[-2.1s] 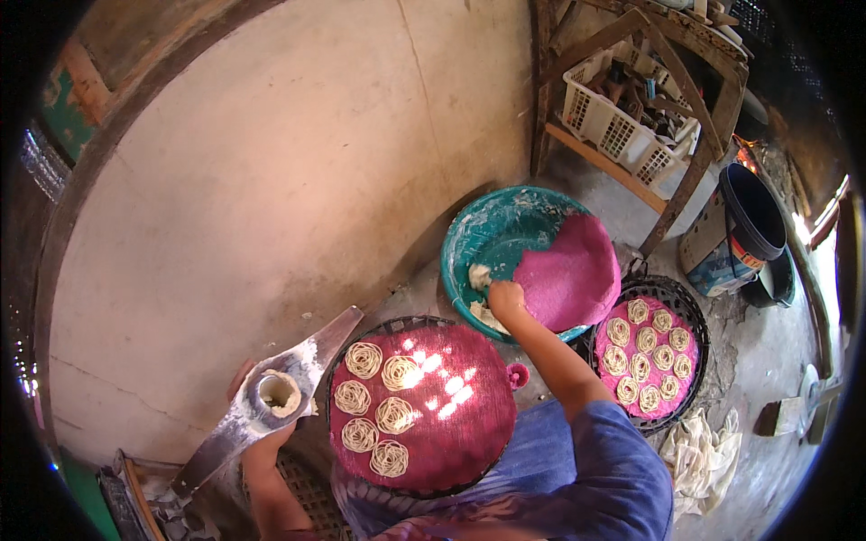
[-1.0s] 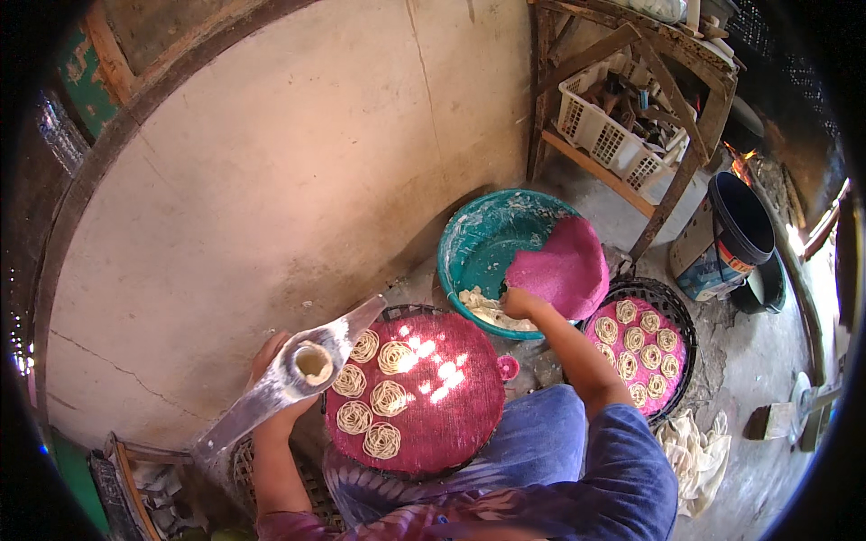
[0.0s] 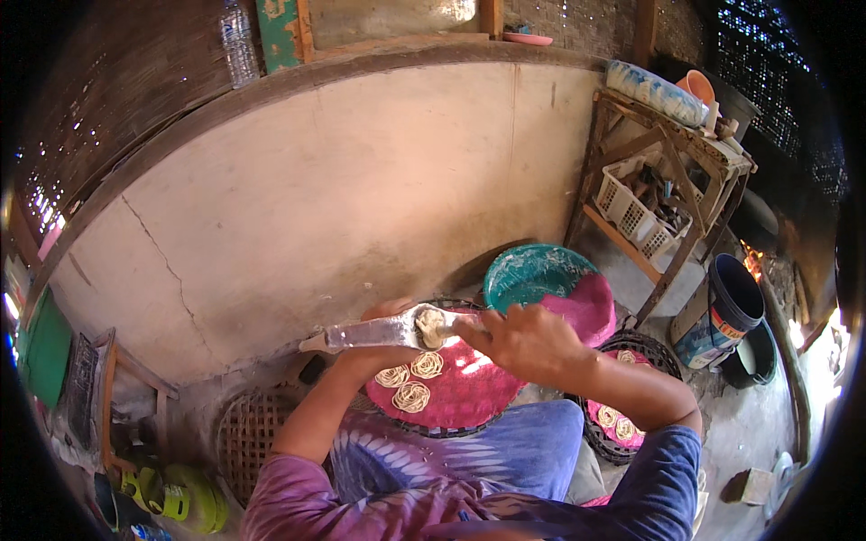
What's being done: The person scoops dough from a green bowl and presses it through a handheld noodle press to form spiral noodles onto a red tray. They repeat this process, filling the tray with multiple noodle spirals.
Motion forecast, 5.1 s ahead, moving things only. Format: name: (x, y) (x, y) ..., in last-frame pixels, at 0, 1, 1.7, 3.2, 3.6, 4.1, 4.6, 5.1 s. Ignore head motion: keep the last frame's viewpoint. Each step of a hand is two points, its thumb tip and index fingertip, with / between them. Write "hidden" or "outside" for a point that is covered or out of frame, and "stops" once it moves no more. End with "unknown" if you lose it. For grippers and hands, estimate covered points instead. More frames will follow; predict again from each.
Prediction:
noodle press body with brass barrel: (426, 326) (377, 300) (395, 327) (371, 314) (214, 309) (390, 324) (434, 391) (442, 385)
wooden press plunger: (317, 344) (297, 359) hidden (305, 353) (299, 318) (493, 399) (504, 384) (470, 358)
dough spatula: (457, 326) (423, 322) (444, 353) (427, 347) (533, 333) (545, 340) stops
left hand: (430, 342)/(423, 317) (378, 305)/(369, 289) (392, 328)/(383, 314) (373, 319)/(363, 303) (239, 309)/(232, 281) (409, 330)/(407, 320) (450, 408)/(456, 388) (458, 421)/(473, 377)
right hand: (498, 339)/(465, 320) (468, 371)/(457, 344) (518, 385)/(497, 355) (472, 383)/(460, 375) (542, 333)/(543, 331) (525, 368)/(479, 379) (491, 413)/(527, 342) (525, 385)/(486, 386)

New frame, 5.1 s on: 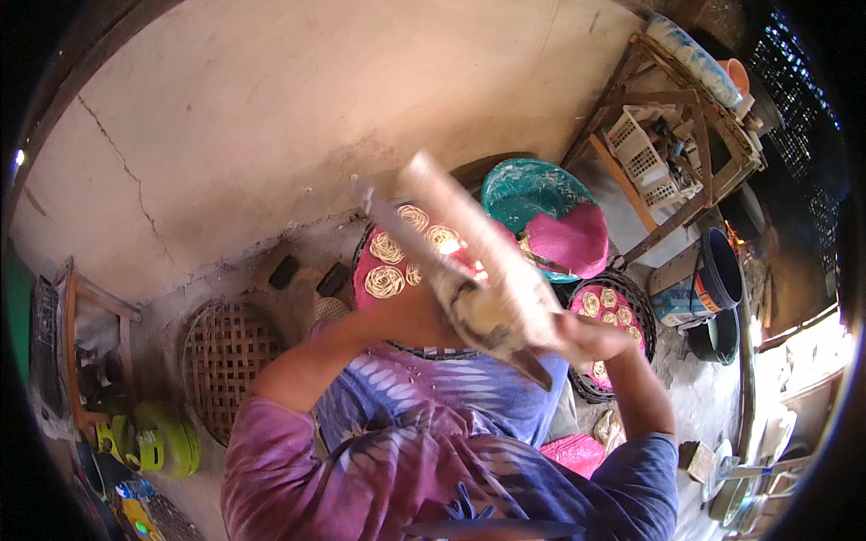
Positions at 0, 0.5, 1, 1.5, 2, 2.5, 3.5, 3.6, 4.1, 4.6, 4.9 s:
noodle press body with brass barrel: (467, 306) (467, 296) (466, 288) (475, 299) (460, 289) (497, 292) (513, 295) (510, 294) (486, 274) (465, 260) (470, 254)
wooden press plunger: (503, 277) (483, 272) (481, 268) (489, 284) (467, 268) (514, 271) (522, 283) (520, 282) (493, 260) (474, 243) (477, 239)
left hand: (484, 351)/(503, 299) (385, 203)/(415, 204) (370, 196)/(397, 200) (389, 207)/(404, 219) (359, 211)/(371, 220) (407, 194)/(439, 203) (437, 202)/(448, 221) (435, 204)/(444, 222) (386, 177)/(401, 197) (379, 184)/(398, 193) (380, 180)/(398, 189)
right hand: (571, 319)/(511, 311) (526, 279)/(508, 320) (520, 280)/(515, 317) (543, 278)/(508, 310) (484, 303)/(464, 311) (551, 280)/(537, 320) (574, 280)/(534, 309) (566, 283)/(521, 298) (531, 271)/(508, 293) (510, 247)/(519, 290) (511, 244)/(522, 284)

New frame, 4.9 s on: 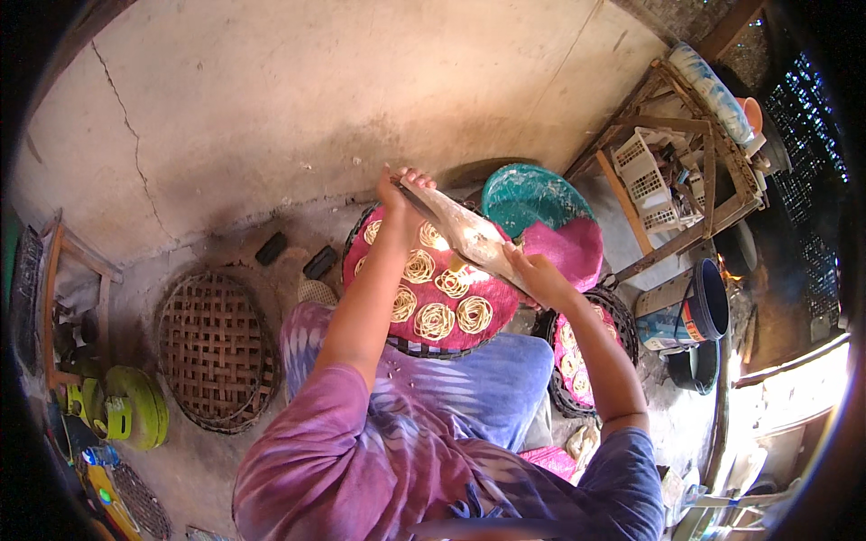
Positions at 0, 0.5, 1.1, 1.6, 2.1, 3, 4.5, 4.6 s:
noodle press body with brass barrel: (467, 253) (475, 265) (458, 251) (295, 359) (299, 351) (442, 293) (395, 295) (400, 293)
wooden press plunger: (476, 238) (485, 255) (466, 240) (320, 363) (329, 354) (456, 277) (416, 280) (427, 279)
left hand: (383, 165)/(401, 177) (400, 178)/(408, 194) (367, 157)/(373, 181) (222, 250)/(264, 326) (217, 230)/(266, 285) (347, 195)/(368, 220) (278, 159)/(309, 202) (305, 184)/(342, 211)
right hand: (510, 248)/(516, 290) (535, 249)/(499, 276) (473, 285)/(468, 267) (510, 275)/(504, 283) (425, 373)/(415, 359) (486, 282)/(499, 327) (480, 325)/(469, 300) (484, 325)/(478, 297)

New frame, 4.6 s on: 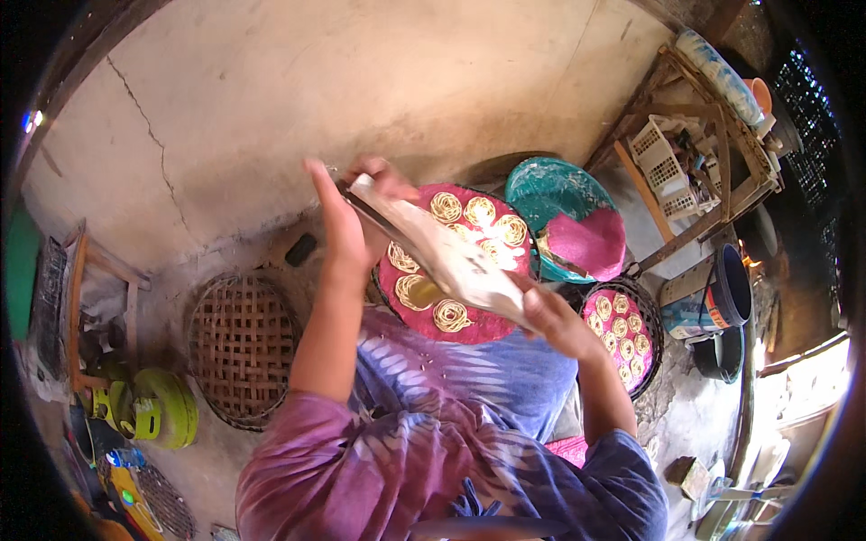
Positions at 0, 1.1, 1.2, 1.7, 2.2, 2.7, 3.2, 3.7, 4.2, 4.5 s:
noodle press body with brass barrel: (433, 279) (470, 281) (463, 259) (393, 124) (358, 144) (352, 171) (361, 177) (463, 173) (449, 212) (412, 195)
wooden press plunger: (457, 266) (584, 296) (612, 275) (492, 152) (384, 175) (368, 178) (347, 183) (321, 190) (315, 233) (299, 243)
dough spatula: (563, 262) (563, 262) (563, 262) (541, 224) (541, 241) (531, 249) (527, 224) (538, 201) (509, 228) (502, 205)
left hand: (339, 179)/(376, 204) (480, 297)/(476, 283) (474, 271)/(471, 254) (411, 130)/(414, 109) (371, 157)/(357, 115) (363, 180)/(352, 133) (368, 190)/(361, 143) (461, 186)/(455, 159) (445, 217)/(433, 199) (424, 210)/(416, 188)
right hand: (514, 311)/(506, 285) (595, 216)/(606, 194) (652, 204)/(656, 191) (552, 214)/(543, 215) (554, 253)/(553, 256) (541, 254)/(539, 255) (538, 239)/(536, 237) (565, 251)/(553, 238) (559, 266)/(536, 229) (582, 254)/(557, 218)

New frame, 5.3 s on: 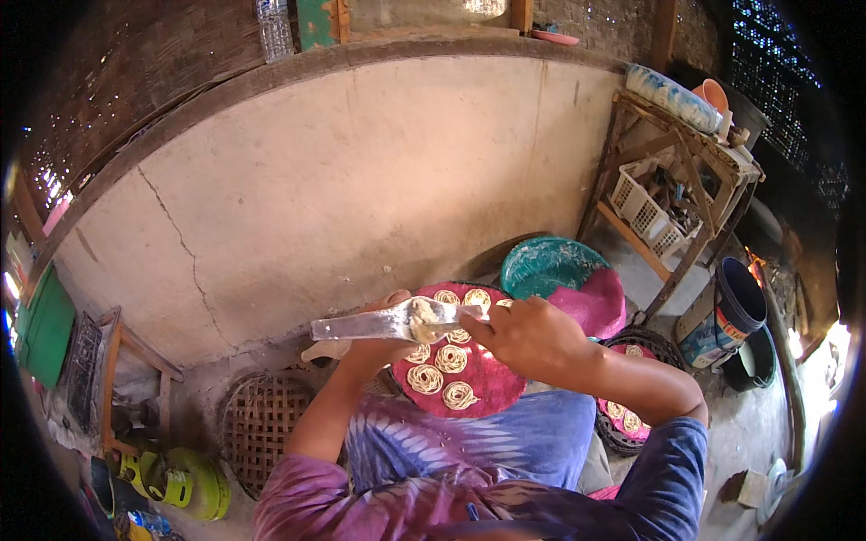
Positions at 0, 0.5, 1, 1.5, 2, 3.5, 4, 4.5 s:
noodle press body with brass barrel: (419, 319) (380, 300) (259, 334) (390, 313) (484, 381) (467, 360) (471, 381) (468, 374)
wooden press plunger: (326, 350) (331, 362) (312, 384) (478, 407) (563, 378) (483, 337) (492, 360) (479, 349)
dough spatula: (453, 322) (424, 331) (550, 323) (566, 335) stops
left hand: (431, 334)/(418, 310) (391, 310)/(383, 297) (297, 334)/(289, 316) (413, 343)/(396, 300) (500, 399)/(498, 374) (399, 276)/(426, 279) (412, 297)/(428, 306) (396, 302)/(407, 308)
right hand: (502, 334)/(478, 315) (467, 365)/(459, 353) (561, 340)/(562, 335) (506, 372)/(464, 387) (567, 384)/(574, 345) (525, 355)/(510, 379) (547, 366)/(506, 393) (510, 384)/(476, 396)

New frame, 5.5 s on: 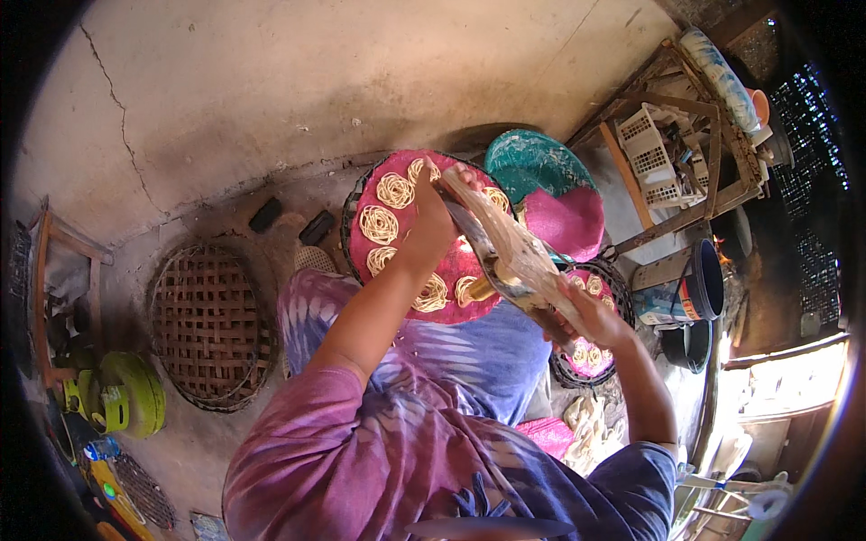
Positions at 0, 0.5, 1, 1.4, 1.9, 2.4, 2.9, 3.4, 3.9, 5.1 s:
noodle press body with brass barrel: (495, 275) (509, 279) (497, 268) (481, 245) (478, 238) (489, 239) (489, 238) (366, 236) (280, 341) (298, 340)
wooden press plunger: (518, 254) (527, 259) (511, 255) (498, 227) (494, 220) (503, 222) (498, 224) (380, 222) (296, 335) (314, 336)
left hand: (428, 152)/(454, 169) (437, 163)/(460, 182) (419, 166)/(436, 179) (391, 116)/(418, 139) (393, 134)/(421, 145) (408, 137)/(429, 153) (402, 142)/(413, 161) (208, 130)/(248, 176) (175, 267)/(230, 311) (212, 268)/(269, 309)
right hand: (564, 274)/(538, 300) (575, 285)/(551, 312) (531, 278)/(496, 279) (540, 249)/(504, 262) (531, 228)/(519, 262) (542, 242)/(531, 273) (524, 233)/(486, 240) (487, 251)/(474, 229) (484, 250)/(490, 243) (531, 268)/(530, 263)

